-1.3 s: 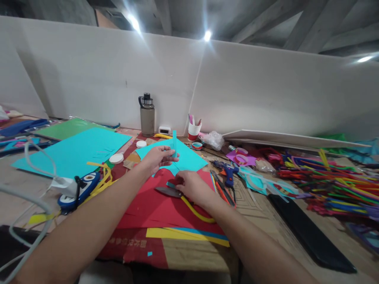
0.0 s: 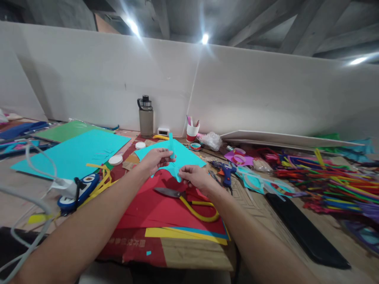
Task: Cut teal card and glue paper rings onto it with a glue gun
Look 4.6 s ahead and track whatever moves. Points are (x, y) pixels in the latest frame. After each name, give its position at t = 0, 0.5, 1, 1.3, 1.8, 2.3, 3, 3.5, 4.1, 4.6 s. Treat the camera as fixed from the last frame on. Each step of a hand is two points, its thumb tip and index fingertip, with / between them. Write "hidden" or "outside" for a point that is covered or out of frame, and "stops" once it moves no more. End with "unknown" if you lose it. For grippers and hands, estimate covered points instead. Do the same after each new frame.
teal paper strip piece: (172, 159) (169, 156) (170, 155) (170, 155) (168, 154) (169, 155) (170, 157) (174, 160) (185, 166) (186, 168)
left hand: (174, 152)/(170, 153) (170, 149)/(167, 150) (172, 151)/(168, 152) (171, 148)/(167, 150) (169, 148)/(165, 149) (171, 150)/(167, 151) (171, 151)/(167, 152) (175, 154)/(169, 155) (187, 169)/(181, 169) (187, 171)/(182, 172)
right hand: (178, 174)/(180, 177) (195, 156)/(197, 159) (188, 162)/(188, 164) (188, 162)/(189, 164) (190, 164)/(190, 164) (188, 163)/(189, 165) (187, 164)/(188, 167) (182, 169)/(181, 173) (187, 159)/(188, 164) (188, 159)/(188, 164)

